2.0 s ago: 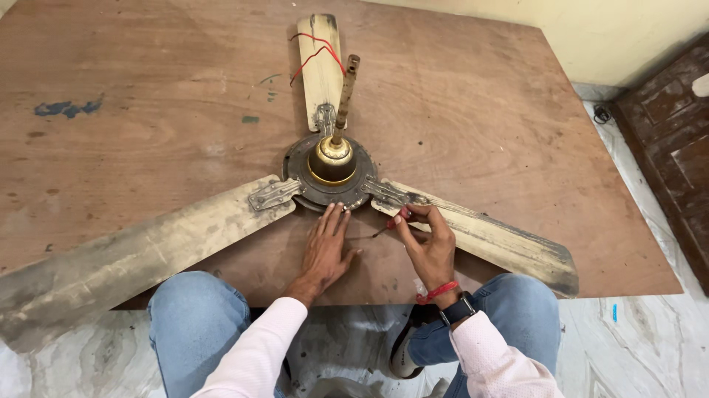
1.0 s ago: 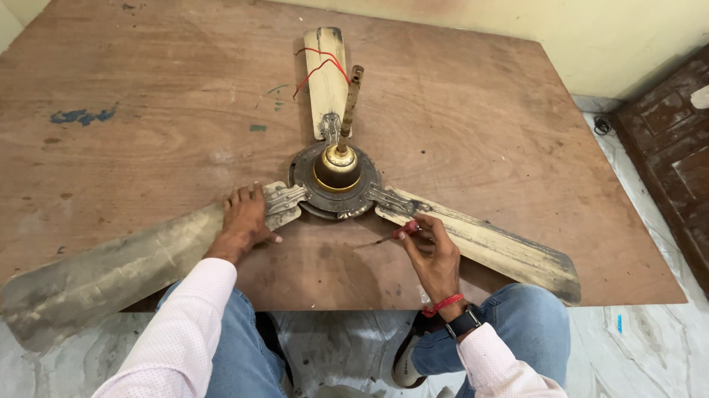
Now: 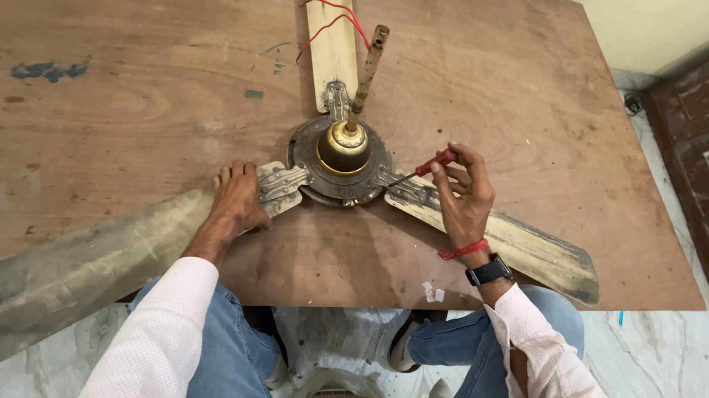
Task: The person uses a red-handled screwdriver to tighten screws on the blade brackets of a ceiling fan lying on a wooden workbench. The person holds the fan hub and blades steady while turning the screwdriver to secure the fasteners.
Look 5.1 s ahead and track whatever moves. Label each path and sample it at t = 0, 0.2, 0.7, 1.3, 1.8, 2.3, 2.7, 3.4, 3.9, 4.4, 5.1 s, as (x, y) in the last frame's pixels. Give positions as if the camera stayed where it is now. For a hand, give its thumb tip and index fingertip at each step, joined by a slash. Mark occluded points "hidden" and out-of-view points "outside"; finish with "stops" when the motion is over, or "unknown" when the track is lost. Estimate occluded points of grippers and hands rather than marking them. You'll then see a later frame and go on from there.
red-handled screwdriver: (423, 169) (424, 172) (414, 201) (420, 214) (413, 221) (420, 222) (424, 208) (425, 114) (409, 116) (405, 119) (403, 120)
left hand: (268, 230)/(254, 171) (266, 228)/(252, 173) (269, 225)/(255, 168) (270, 225)/(254, 163) (266, 224)/(255, 167) (269, 230)/(255, 171) (295, 221)/(262, 155) (367, 143)/(354, 106) (356, 141)/(347, 104) (351, 140)/(346, 104) (351, 143)/(345, 106)
right hand: (436, 166)/(452, 144) (435, 168)/(450, 146) (415, 199)/(426, 176) (415, 213)/(426, 205) (409, 225)/(419, 215) (416, 222)/(425, 213) (429, 200)/(435, 197) (432, 104)/(441, 99) (411, 108)/(420, 98) (406, 113)/(415, 106) (404, 116)/(413, 105)

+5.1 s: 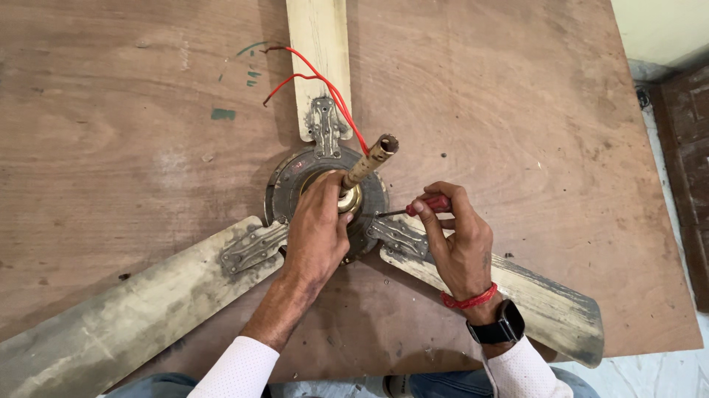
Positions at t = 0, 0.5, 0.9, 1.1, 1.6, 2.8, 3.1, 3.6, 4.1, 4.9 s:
right hand: (417, 203)/(428, 189) (411, 207)/(420, 185) (403, 209)/(410, 184) (409, 207)/(417, 182) (403, 213)/(406, 189) (419, 206)/(427, 194) (424, 206)/(434, 190) stops

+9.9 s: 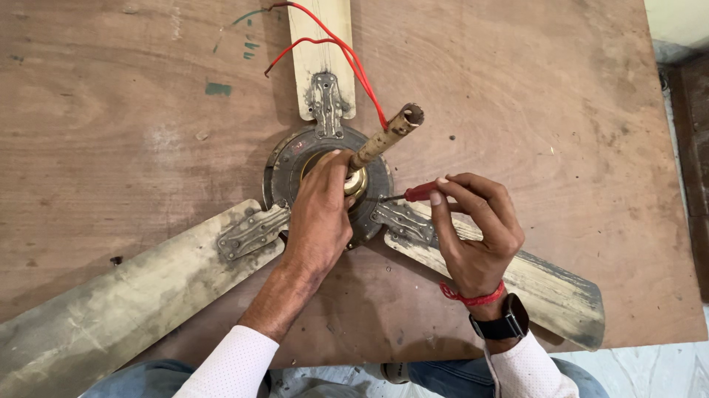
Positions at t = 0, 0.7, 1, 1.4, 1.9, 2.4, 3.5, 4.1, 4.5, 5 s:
red-handled screwdriver: (413, 195) (415, 194) (413, 194) (413, 194) (415, 193) (423, 189) (444, 212) stops
left hand: (342, 197)/(347, 152) (344, 197)/(349, 153) (344, 198)/(347, 153) (341, 198)/(346, 153) (339, 195)/(344, 148) (354, 210)/(332, 131) (353, 240)/(330, 130) (357, 236)/(327, 130) stops
right hand: (437, 193)/(442, 180) (441, 190)/(446, 174) (436, 193)/(442, 180) (433, 194)/(442, 179) (433, 191)/(441, 174) (436, 183)/(446, 162) (464, 198)/(473, 170) (462, 195)/(475, 166) (457, 195)/(467, 174) (455, 194)/(467, 175)

